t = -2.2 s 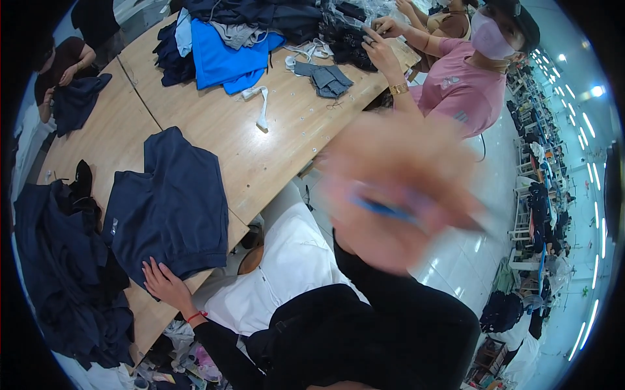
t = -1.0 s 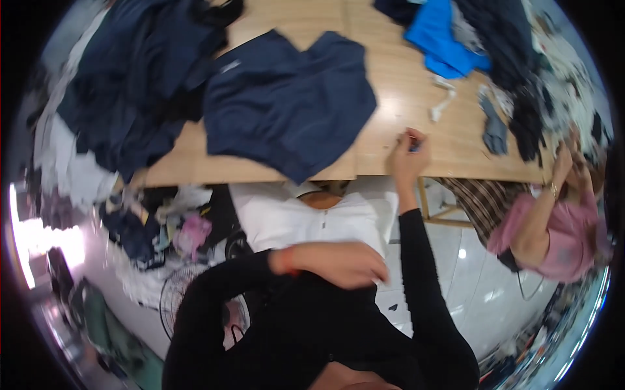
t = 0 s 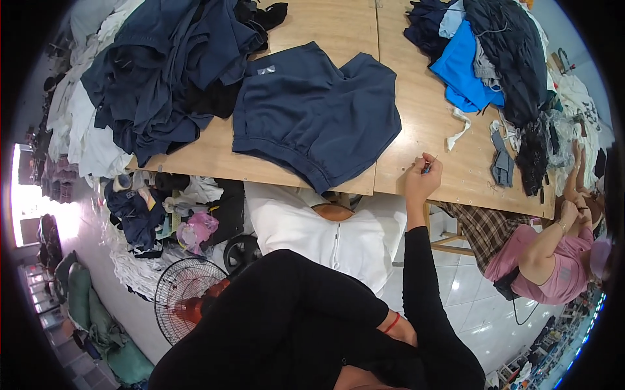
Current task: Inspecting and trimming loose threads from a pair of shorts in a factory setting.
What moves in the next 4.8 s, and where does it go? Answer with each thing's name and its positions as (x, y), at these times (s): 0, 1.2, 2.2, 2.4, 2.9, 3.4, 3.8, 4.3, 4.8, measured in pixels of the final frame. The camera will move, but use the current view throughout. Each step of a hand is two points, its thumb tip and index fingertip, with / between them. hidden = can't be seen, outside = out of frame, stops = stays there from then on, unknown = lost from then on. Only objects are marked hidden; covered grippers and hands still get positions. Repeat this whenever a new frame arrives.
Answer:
navy blue shorts: (314, 115) (324, 114) (348, 109) (346, 107) (329, 121) (334, 126) (333, 129) (330, 123) (332, 123)
blue-handled thread snips: (427, 167) (399, 143) (398, 201) (392, 186) (353, 185) (396, 203) (379, 194) (376, 185) (408, 172)
left hand: (391, 352)/(396, 356) (318, 174)/(334, 159) (312, 155)/(303, 141) (288, 148)/(285, 142) (262, 174)/(260, 161) (272, 192)/(268, 188) (284, 191)/(269, 181) (283, 194)/(275, 178) (249, 166)/(262, 161)
right hand: (423, 159)/(425, 156) (401, 142)/(401, 134) (385, 192)/(384, 187) (386, 181)/(388, 168) (343, 180)/(353, 169) (380, 192)/(384, 189) (364, 189)/(373, 178) (361, 186)/(369, 176) (391, 168)/(389, 157)

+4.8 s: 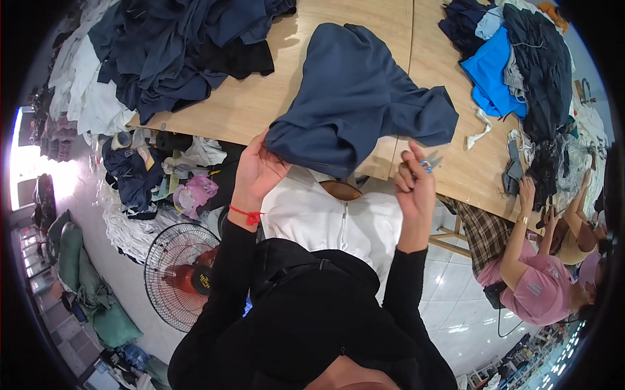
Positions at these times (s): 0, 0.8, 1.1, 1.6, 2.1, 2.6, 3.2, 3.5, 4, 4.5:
navy blue shorts: (353, 99) (348, 101) (351, 102) (351, 102) (352, 110) (354, 119) (354, 127) (356, 125) (357, 120) (359, 127)
blue-handled thread snips: (429, 164) (396, 158) (365, 167) (366, 167) (404, 168) (417, 168) (424, 168) (428, 171) (413, 186) (429, 167)
left hand: (264, 131)/(279, 127) (267, 133)/(280, 131) (275, 133)/(291, 131) (277, 135)/(292, 133) (271, 131)/(288, 135) (258, 130)/(275, 134) (263, 133)/(279, 139) (269, 131)/(303, 134) (235, 133)/(275, 116) (313, 153)/(323, 142)
right hand: (412, 156)/(411, 144) (385, 152)/(381, 154) (346, 162)/(352, 157) (354, 162)/(363, 152) (397, 159)/(395, 160) (404, 163)/(398, 167) (416, 164)/(408, 164) (421, 164)/(412, 159) (415, 167)/(410, 153) (420, 152)/(412, 142)

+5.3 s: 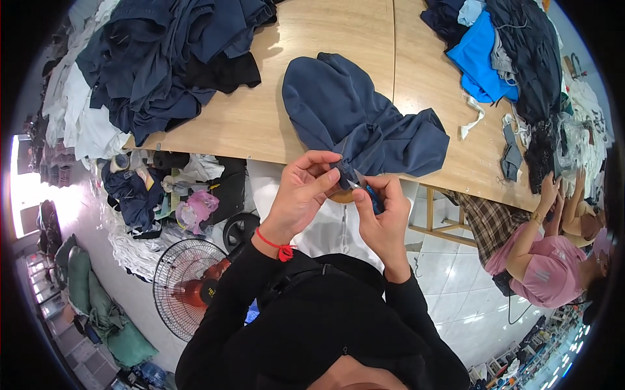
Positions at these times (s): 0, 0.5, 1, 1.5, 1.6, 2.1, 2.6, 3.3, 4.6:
blue-handled thread snips: (367, 190) (365, 190) (364, 189) (373, 182) (387, 184) (445, 193) (412, 186) (387, 202) (378, 190)
left hand: (332, 172)/(335, 156) (332, 173)/(335, 157) (331, 175)/(333, 159) (320, 172)/(324, 149) (261, 143)/(257, 115) (312, 157)/(309, 152) (318, 145)/(311, 140) (346, 172)/(347, 152) (351, 183)/(346, 158)
right hand: (355, 189)/(365, 184) (351, 186)/(361, 187) (354, 184)/(362, 188) (373, 181)/(373, 184) (417, 174)/(413, 174) (435, 183)/(433, 180) (400, 176)/(397, 172) (364, 184)/(371, 174) (361, 190)/(379, 185)

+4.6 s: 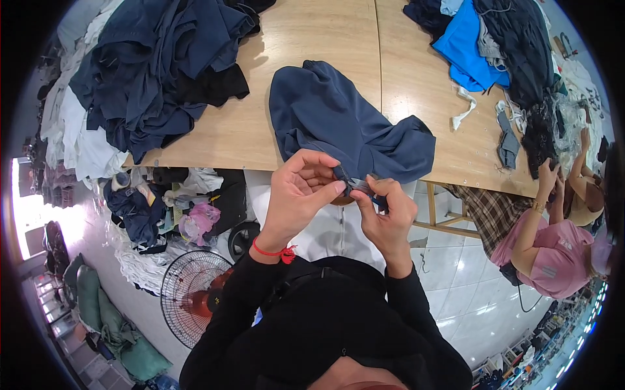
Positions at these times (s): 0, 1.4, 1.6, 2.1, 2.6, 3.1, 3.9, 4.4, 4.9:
navy blue shorts: (340, 125) (312, 104) (309, 107) (311, 109) (316, 114) (311, 115) (308, 117) (312, 119) (313, 118)
blue-handled thread snips: (369, 191) (367, 163) (374, 171) (383, 166) (388, 175) (390, 172) (375, 201) (369, 185) (349, 193)
left hand: (340, 186)/(333, 162) (324, 135)/(332, 120) (312, 142)/(308, 140) (304, 149)/(306, 138) (311, 153)/(307, 146) (269, 155)/(270, 143) (285, 173)/(297, 150) (291, 178)/(304, 162) (296, 175)/(310, 160)
right hand: (351, 192)/(369, 185) (355, 160)/(362, 156) (361, 167)/(366, 165) (362, 166)/(370, 162) (374, 169)/(375, 171) (376, 173)/(378, 172) (339, 182)/(342, 170) (348, 168)/(352, 167) (338, 174)/(336, 165)

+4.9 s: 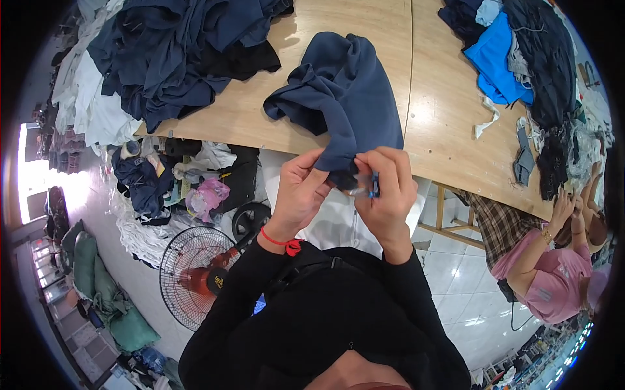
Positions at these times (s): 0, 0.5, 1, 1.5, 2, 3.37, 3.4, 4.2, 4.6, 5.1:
blue-handled thread snips: (374, 185) (385, 188) (378, 183) (376, 185) (376, 188) (370, 171) (369, 170) (394, 175) (444, 159) (378, 188)
left hand: (322, 161)/(337, 147) (319, 162)/(335, 150) (317, 163)/(334, 149) (318, 163)/(334, 150) (319, 163)/(336, 150) (317, 159)/(333, 149) (317, 159)/(333, 149) (319, 162)/(334, 148) (312, 158)/(327, 145) (306, 154)/(322, 137)
right hand: (365, 165)/(366, 155) (362, 165)/(367, 153) (358, 164)/(363, 150) (354, 163)/(358, 153) (365, 164)/(362, 156) (353, 172)/(373, 166) (353, 172)/(373, 166) (358, 172)/(383, 145) (424, 144)/(432, 135) (348, 177)/(361, 155)

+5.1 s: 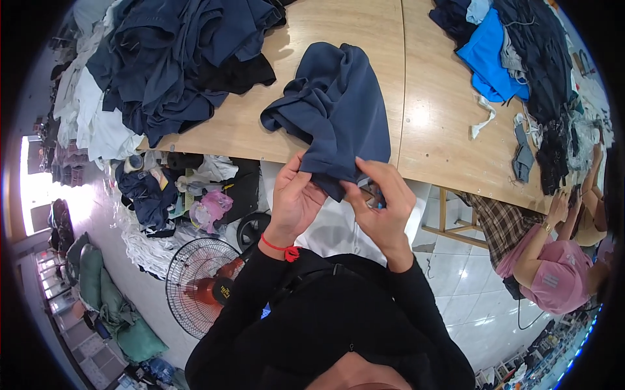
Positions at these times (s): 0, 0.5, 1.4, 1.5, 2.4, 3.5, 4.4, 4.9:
navy blue shorts: (338, 113) (330, 116) (343, 128) (343, 129) (347, 122) (343, 114) stops
blue-handled thread snips: (376, 195) (376, 207) (439, 158) (443, 160) (433, 167) (425, 191) (383, 195) (407, 187)
left hand: (305, 164)/(320, 146) (303, 171)/(314, 148) (273, 146)/(286, 154) (270, 149)/(282, 162) (299, 167)/(297, 131) (340, 201)/(355, 160) (329, 216)/(356, 173) (327, 213)/(353, 168)
right hand: (346, 185)/(357, 163) (352, 184)/(359, 170) (428, 157)/(416, 141) (432, 156)/(422, 144) (418, 161)/(412, 146) (403, 177)/(408, 174) (365, 200)/(383, 191) (382, 185)/(398, 168)

